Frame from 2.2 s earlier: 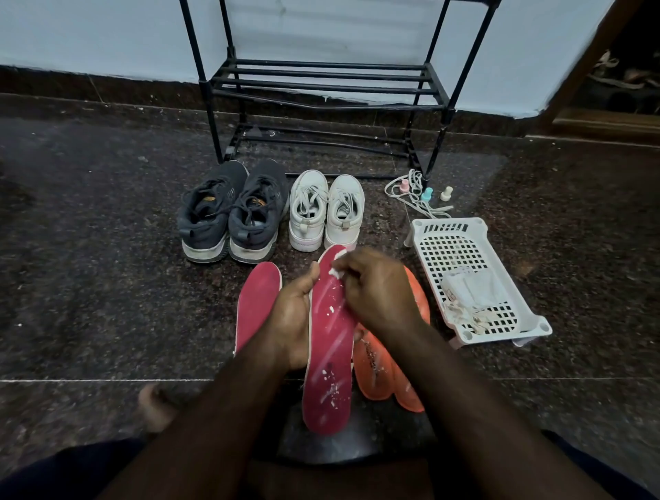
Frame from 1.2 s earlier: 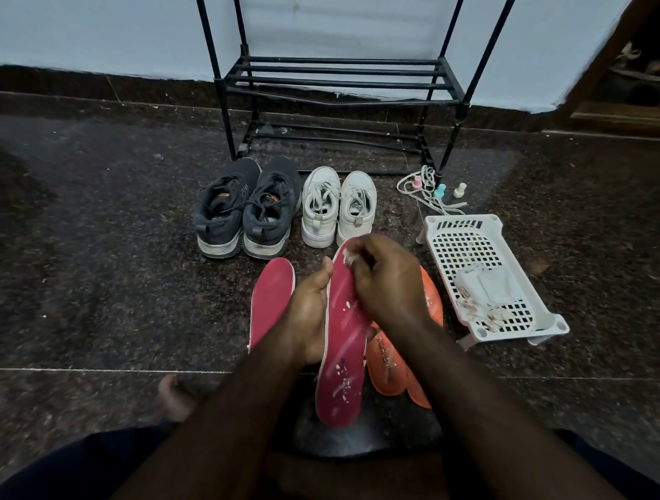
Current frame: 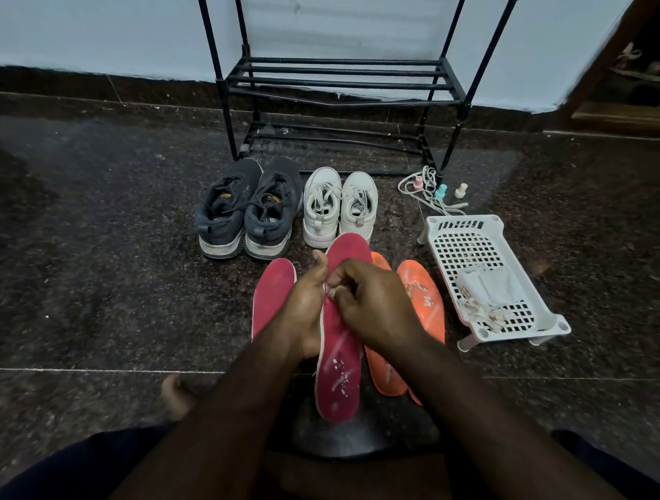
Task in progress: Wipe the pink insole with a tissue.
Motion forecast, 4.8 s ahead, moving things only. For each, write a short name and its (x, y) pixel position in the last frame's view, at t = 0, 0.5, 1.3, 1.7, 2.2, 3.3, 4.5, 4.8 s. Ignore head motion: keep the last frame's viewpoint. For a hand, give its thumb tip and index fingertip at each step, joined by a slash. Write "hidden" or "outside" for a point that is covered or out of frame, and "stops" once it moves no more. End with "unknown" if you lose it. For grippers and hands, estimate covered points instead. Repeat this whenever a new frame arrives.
crumpled white tissue: (331, 291) (325, 292) (333, 286) (366, 255) (356, 268) (350, 285) (360, 268) (347, 281)
left hand: (323, 248)/(372, 277) (315, 247)/(368, 274) (319, 252)/(371, 277) (318, 248)/(371, 266) (317, 249)/(368, 270) (325, 248)/(355, 266) (319, 253)/(356, 269) (317, 252)/(350, 270)
right hand: (340, 289)/(330, 285) (338, 292)/(329, 287) (351, 288)/(337, 285) (363, 255)/(365, 238) (358, 268)/(352, 253) (359, 281)/(347, 278) (365, 268)/(357, 255) (351, 284)/(342, 275)

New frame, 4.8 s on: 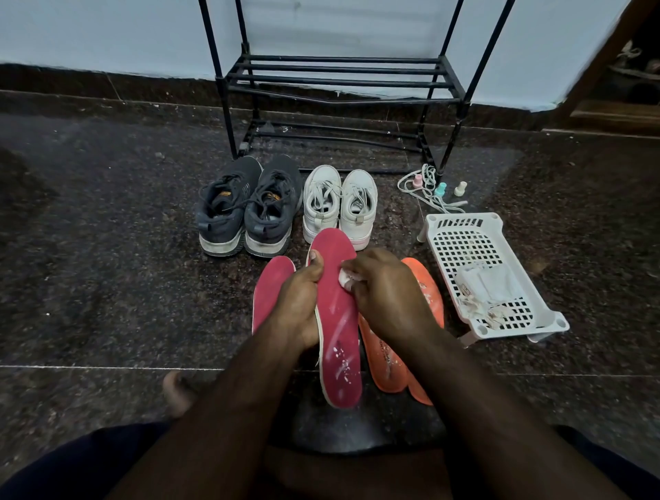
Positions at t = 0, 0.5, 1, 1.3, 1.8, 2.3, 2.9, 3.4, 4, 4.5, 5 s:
pink insole: (337, 318) (337, 319) (336, 319) (329, 306) (332, 312) (334, 314) (338, 320) (346, 329) (340, 320) (340, 282) (330, 278)
crumpled white tissue: (348, 278) (336, 286) (332, 293) (323, 310) (327, 300) (331, 282) (337, 272) (340, 277) (338, 292) (362, 257) (331, 292)
left hand: (317, 250)/(350, 267) (317, 252)/(349, 270) (316, 253)/(350, 270) (307, 247)/(340, 266) (311, 250)/(343, 267) (311, 253)/(344, 265) (319, 253)/(353, 269) (340, 264)/(364, 283) (323, 251)/(358, 274) (333, 245)/(369, 258) (314, 248)/(351, 261)
right hand: (351, 281)/(342, 273) (344, 292)/(332, 286) (342, 291)/(333, 290) (335, 310)/(319, 308) (337, 299)/(326, 296) (338, 286)/(334, 287) (350, 284)/(333, 279) (348, 277)/(342, 276) (338, 293)/(343, 284) (364, 253)/(370, 249) (340, 292)/(327, 287)

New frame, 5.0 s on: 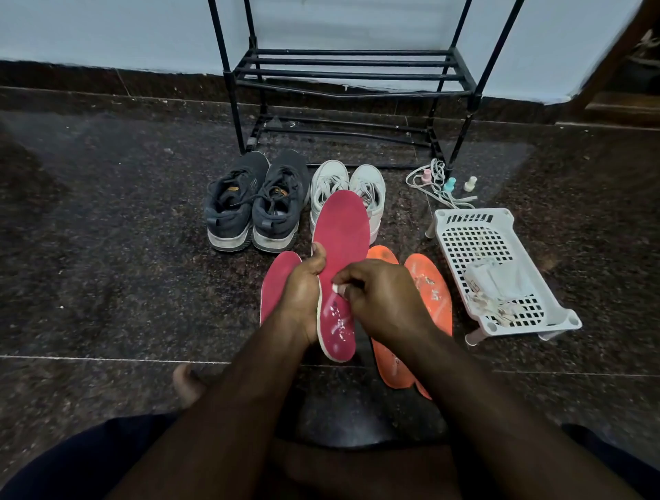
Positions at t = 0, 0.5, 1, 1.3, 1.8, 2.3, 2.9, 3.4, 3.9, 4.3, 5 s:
crumpled white tissue: (338, 288) (343, 276) (337, 285) (338, 287) (348, 267) (343, 269) (337, 278) (345, 275) (340, 274) (342, 272) (375, 229)
left hand: (322, 243)/(359, 256) (322, 243)/(359, 254) (320, 243)/(358, 255) (323, 246)/(364, 256) (331, 243)/(368, 256) (337, 250)/(373, 263) (332, 247)/(364, 265) (331, 246)/(366, 262) (329, 243)/(368, 259) (333, 246)/(369, 261) (328, 241)/(360, 251)
right hand: (347, 287)/(335, 282) (352, 276)/(341, 273) (346, 281)/(336, 278) (349, 283)/(338, 279) (360, 259)/(348, 247) (353, 275)/(349, 272) (344, 278)/(335, 273) (353, 282)/(336, 272) (350, 285)/(336, 272) (352, 276)/(343, 270) (374, 234)/(374, 227)

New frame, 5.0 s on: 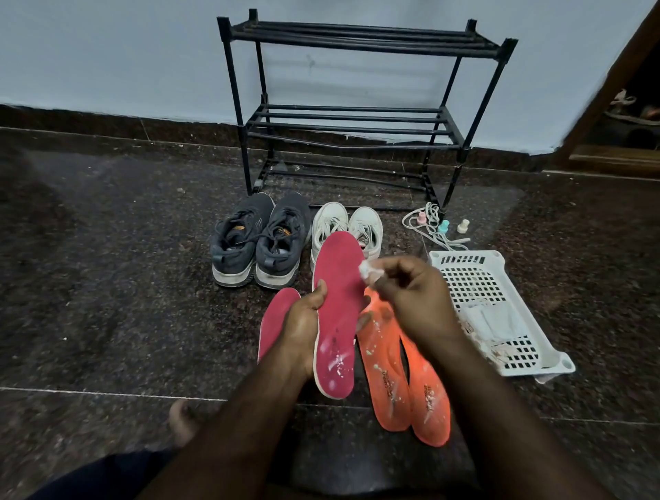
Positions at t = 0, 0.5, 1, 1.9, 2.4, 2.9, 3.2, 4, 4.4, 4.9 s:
pink insole: (338, 313) (344, 312) (340, 299) (351, 282) (352, 287) (346, 284) (345, 284) (349, 283) stops
crumpled white tissue: (369, 271) (355, 295) (347, 297) (334, 320) (332, 331) (335, 318) (345, 300) (336, 318) stops
left hand: (326, 280)/(356, 290) (328, 278)/(364, 291) (327, 271)/(365, 283) (327, 287)/(358, 296) (330, 290)/(354, 308) (328, 287)/(362, 300) (330, 286)/(364, 294) (332, 288)/(364, 304) stops
right hand: (369, 275)/(368, 269) (363, 302)/(353, 292) (347, 294)/(345, 289) (341, 324)/(334, 321) (341, 330)/(326, 327) (345, 315)/(334, 311) (359, 305)/(343, 297) (342, 317)/(337, 312) stops

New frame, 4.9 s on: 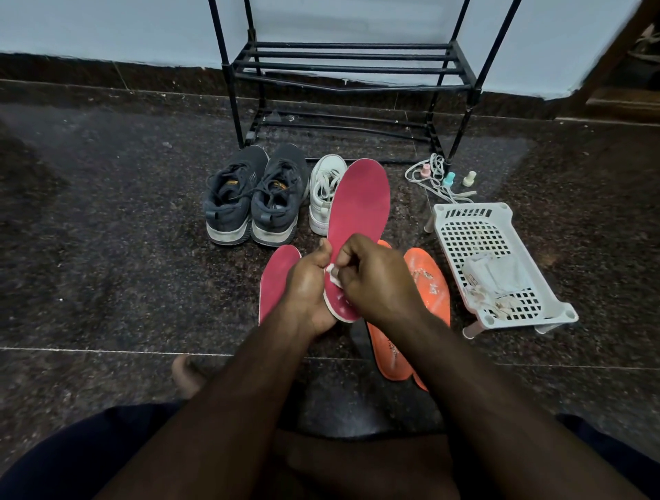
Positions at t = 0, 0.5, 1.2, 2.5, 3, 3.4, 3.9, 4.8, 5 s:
pink insole: (353, 236) (347, 239) (336, 233) (328, 234) (330, 233) stops
crumpled white tissue: (335, 275) (357, 254) (341, 272) (344, 271) (331, 284) (335, 282) (328, 288) (328, 273) (356, 249)
left hand: (330, 243)/(367, 258) (326, 239)/(364, 246) (319, 238)/(347, 243) (313, 237)/(336, 232) (311, 239)/(341, 244) (312, 239)/(335, 245) (314, 239)/(339, 242) (318, 243)/(341, 245) (318, 239)/(343, 238)
right hand: (341, 271)/(338, 268) (355, 257)/(355, 242) (353, 276)/(335, 269) (343, 275)/(338, 260) (337, 285)/(327, 281) (337, 274)/(332, 274) (338, 283)/(327, 283) (339, 268)/(326, 263) (366, 245)/(356, 225)

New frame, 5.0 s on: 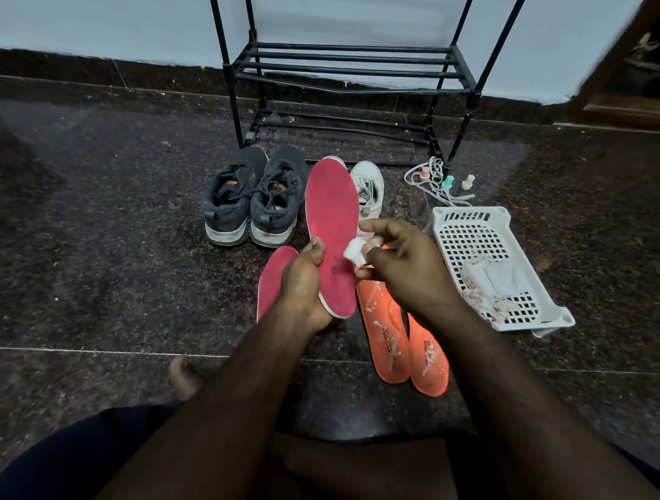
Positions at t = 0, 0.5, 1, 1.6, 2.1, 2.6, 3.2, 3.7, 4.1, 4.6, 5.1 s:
pink insole: (334, 237) (336, 238) (330, 239) (329, 241) (338, 241) (342, 246) (343, 247) (338, 244) (346, 253) (323, 236) (332, 224)
crumpled white tissue: (356, 252) (338, 277) (327, 299) (335, 299) (348, 265) (333, 290) (340, 276) (352, 272) (353, 253) (333, 294) (328, 282)
left hand: (318, 241)/(342, 240) (317, 246)/(346, 251) (312, 242)/(337, 246) (313, 242)/(335, 242) (324, 243)/(354, 246) (324, 248)/(346, 247) (325, 251)/(346, 248) (323, 243)/(349, 246) (330, 236)/(367, 241) (298, 227)/(328, 230) (313, 235)/(359, 246)
right hand: (366, 248)/(356, 227) (341, 287)/(335, 284) (329, 295)/(320, 294) (339, 302)/(328, 296) (355, 267)/(340, 254) (339, 289)/(330, 293) (351, 277)/(339, 275) (352, 264)/(347, 257) (368, 256)/(351, 243) (342, 293)/(327, 287) (335, 287)/(326, 286)

